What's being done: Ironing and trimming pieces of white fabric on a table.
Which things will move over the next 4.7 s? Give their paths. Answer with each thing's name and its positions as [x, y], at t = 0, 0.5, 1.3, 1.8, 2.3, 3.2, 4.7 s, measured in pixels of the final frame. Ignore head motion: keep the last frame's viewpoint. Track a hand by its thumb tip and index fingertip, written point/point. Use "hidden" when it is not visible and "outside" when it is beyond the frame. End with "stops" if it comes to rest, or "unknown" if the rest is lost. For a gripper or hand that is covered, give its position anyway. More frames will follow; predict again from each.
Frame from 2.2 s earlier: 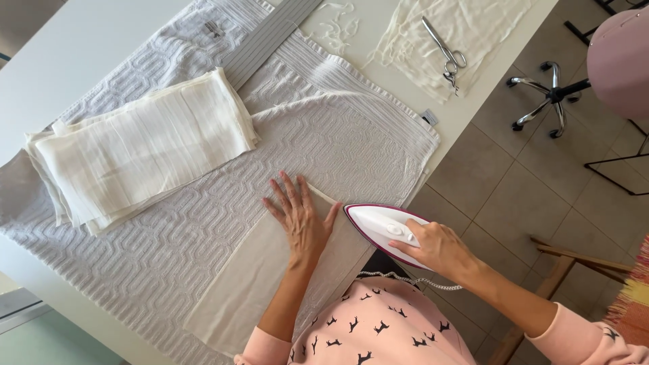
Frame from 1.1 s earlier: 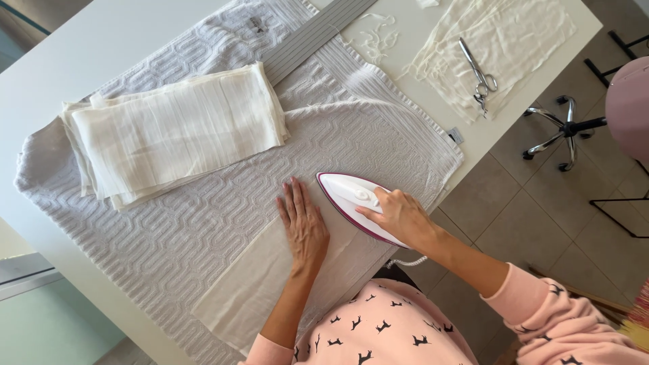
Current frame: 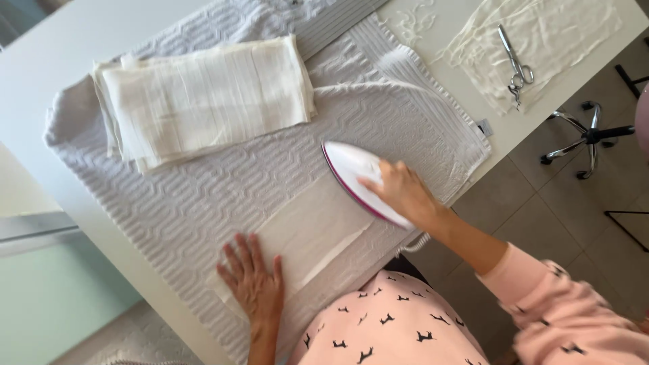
white and magenta iron: [365, 181] [382, 186] [429, 158] stops
white fabric strip: [299, 241] [299, 241] [329, 226] [331, 256] [262, 224] [236, 167] [250, 164]
left hand: [278, 257]/[249, 235] [258, 270]/[227, 252] [351, 184]/[354, 163] [340, 201]/[336, 194] [216, 154]/[205, 148] [286, 261]/[281, 246] [320, 228]/[325, 224]
right hand: [361, 179]/[382, 176] [381, 183]/[402, 176] [371, 191]/[374, 175] [371, 223]/[375, 221] [279, 124]/[282, 115] [330, 222]/[320, 219] [334, 215]/[336, 209]

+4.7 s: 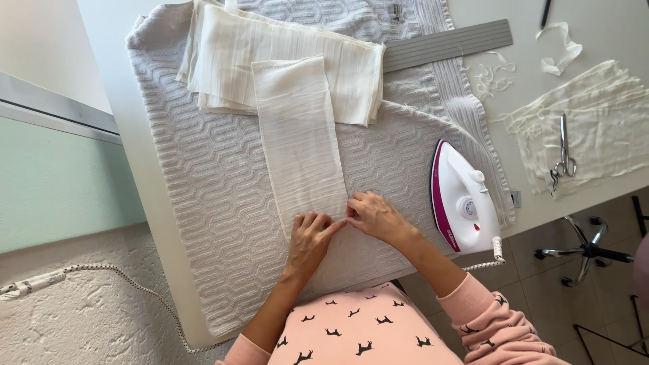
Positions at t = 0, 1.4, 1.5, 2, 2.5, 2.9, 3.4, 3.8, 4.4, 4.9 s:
white and magenta iron: [464, 201] [394, 221] [392, 221] [370, 224] [346, 228] [335, 229] [360, 232] [390, 227] [427, 211] [427, 211]
left hand: [335, 226]/[341, 225] [303, 235]/[299, 234] [298, 236]/[293, 236] [291, 234]/[284, 239] [269, 236]/[263, 230] [248, 247]/[244, 236] [286, 257]/[288, 242] [287, 244]/[285, 233] [295, 235]/[284, 234] [295, 238]/[285, 241]
right hand: [351, 220]/[356, 215] [386, 239]/[398, 224] [383, 240]/[394, 225] [360, 247]/[370, 230] [334, 253]/[344, 236] [320, 254]/[332, 238] [344, 248]/[358, 234] [384, 234]/[402, 224] [360, 168]/[367, 142] [257, 66]/[254, 57]

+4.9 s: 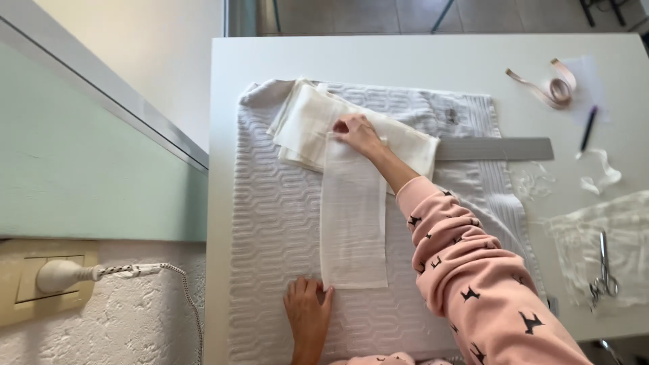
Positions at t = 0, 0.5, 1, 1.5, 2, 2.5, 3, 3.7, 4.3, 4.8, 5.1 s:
white fabric strip: [354, 211] [338, 166] [365, 144] stops
white fabric strip: hidden hidden hidden [625, 242] [615, 236] outside [497, 227] [352, 266] [350, 263] [351, 251] [351, 251]
metal scissors: [605, 268] [605, 268] [605, 268] [598, 259] outside outside outside [380, 197] [293, 310] [366, 335] [597, 266]
left hand: [333, 293]/[324, 294] [275, 162]/[275, 156] [333, 102]/[338, 81] [581, 233]/[596, 221] [597, 232]/[596, 228] outside [405, 241]/[416, 238] [266, 295]/[265, 289] [266, 291]/[265, 290] [290, 317]/[290, 312] [440, 231]/[438, 230]
right hand: [335, 139]/[334, 132] [418, 126]/[421, 123] [505, 160]/[499, 158] [588, 270]/[602, 271] outside outside [631, 274]/[630, 262] [373, 197]/[374, 194] [288, 332]/[293, 324] [349, 333]/[351, 313] [579, 273]/[597, 248]

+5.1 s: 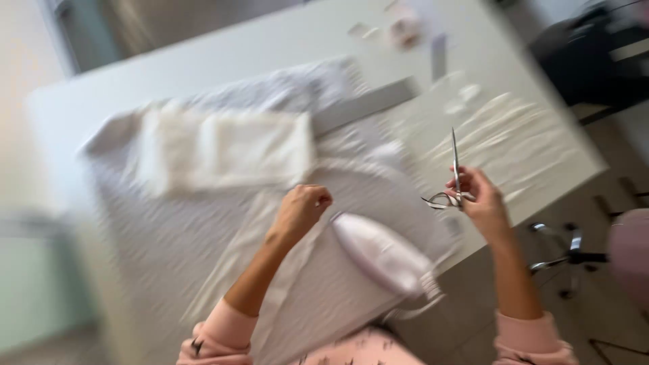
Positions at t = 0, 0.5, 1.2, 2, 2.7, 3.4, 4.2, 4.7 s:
white and magenta iron: [381, 254] [381, 254] [381, 254] [381, 254] [381, 254] [371, 259] [217, 280] [229, 319]
white fabric strip: [243, 269] [243, 269] [266, 265] [250, 278] [253, 289] [249, 283] stops
metal scissors: [455, 182] [479, 163] stops
left hand: [329, 204]/[327, 203] [386, 141]/[399, 123] [219, 297]/[207, 298] [197, 323]/[194, 317] [154, 314]/[150, 314] [178, 310]/[172, 317] [185, 349]/[151, 345] outside/[89, 364]
right hand: [447, 194]/[454, 166] [481, 182]/[485, 158] [277, 200]/[277, 193] [268, 212]/[268, 210] [309, 215]/[309, 213] [353, 268]/[367, 266] [194, 300]/[215, 286] [201, 343]/[224, 324]

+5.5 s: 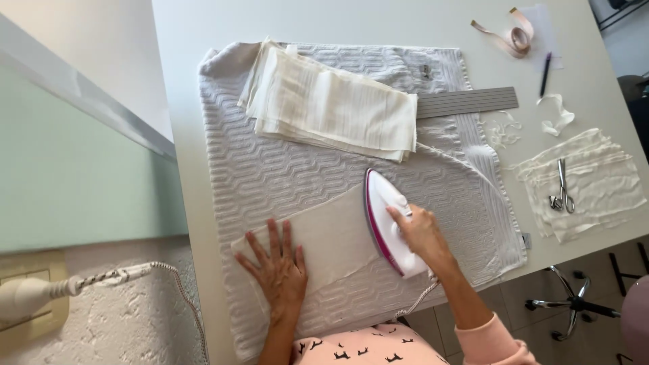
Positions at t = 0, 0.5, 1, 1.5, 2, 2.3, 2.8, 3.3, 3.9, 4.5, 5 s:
white and magenta iron: [393, 222] [399, 228] [487, 214] [494, 220] [494, 220] [494, 220] [494, 220] [494, 220] [490, 217] [472, 293] [471, 290]
white fabric strip: [319, 243] [319, 243] [319, 243] [340, 243] [361, 252] [369, 251] [372, 252] [371, 259] [368, 247] [368, 247] [375, 252]
left hand: [302, 246]/[285, 222] [295, 249]/[276, 224] [372, 194]/[364, 176] [386, 196]/[390, 181] [411, 199]/[416, 194] [421, 197]/[425, 195] [420, 194]/[424, 197] [432, 223]/[424, 196] [438, 251]/[417, 199] [438, 238]/[418, 196] [423, 195]/[410, 208]
right hand: [387, 213]/[397, 221] [399, 215]/[409, 222] [476, 204]/[496, 192] [393, 223]/[401, 207] [429, 253]/[434, 252] [436, 252]/[444, 248] [443, 255]/[445, 252] [444, 256]/[444, 254] [486, 223]/[501, 227] [471, 304]/[483, 312] [470, 301]/[482, 309]

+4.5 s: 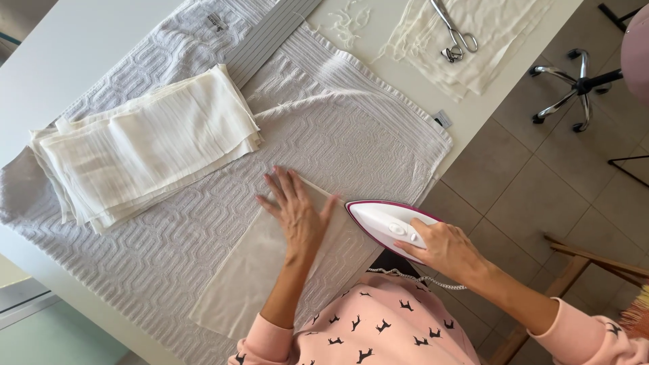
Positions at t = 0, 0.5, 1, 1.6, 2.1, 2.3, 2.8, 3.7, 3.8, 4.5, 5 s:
white and magenta iron: [396, 229] [393, 228] [391, 223] [369, 208] [343, 197] [330, 193] [342, 202] [334, 198] [325, 193] [397, 176] [409, 172]
white fabric strip: [266, 262] [280, 259] [284, 261] [276, 261] [262, 262] [253, 266] [253, 266] [253, 266] [253, 266] [277, 254] [270, 294]
left hand: [338, 197]/[292, 171] [295, 167]/[294, 187] [292, 172]/[292, 177] [291, 170]/[287, 175] [282, 171]/[275, 169] [270, 182]/[260, 167] [274, 197]/[276, 174] [274, 200]/[259, 170] [271, 199]/[251, 171] [301, 182]/[280, 174] [271, 239]/[273, 233]
right hand: [398, 244]/[418, 238] [395, 241]/[415, 236] [395, 239]/[414, 234] [369, 223]/[389, 217] [339, 208]/[362, 201] [328, 201]/[350, 196] [337, 211]/[363, 205] [331, 206]/[356, 200] [321, 199]/[345, 193] [393, 178]/[418, 171] [324, 255]/[326, 245]

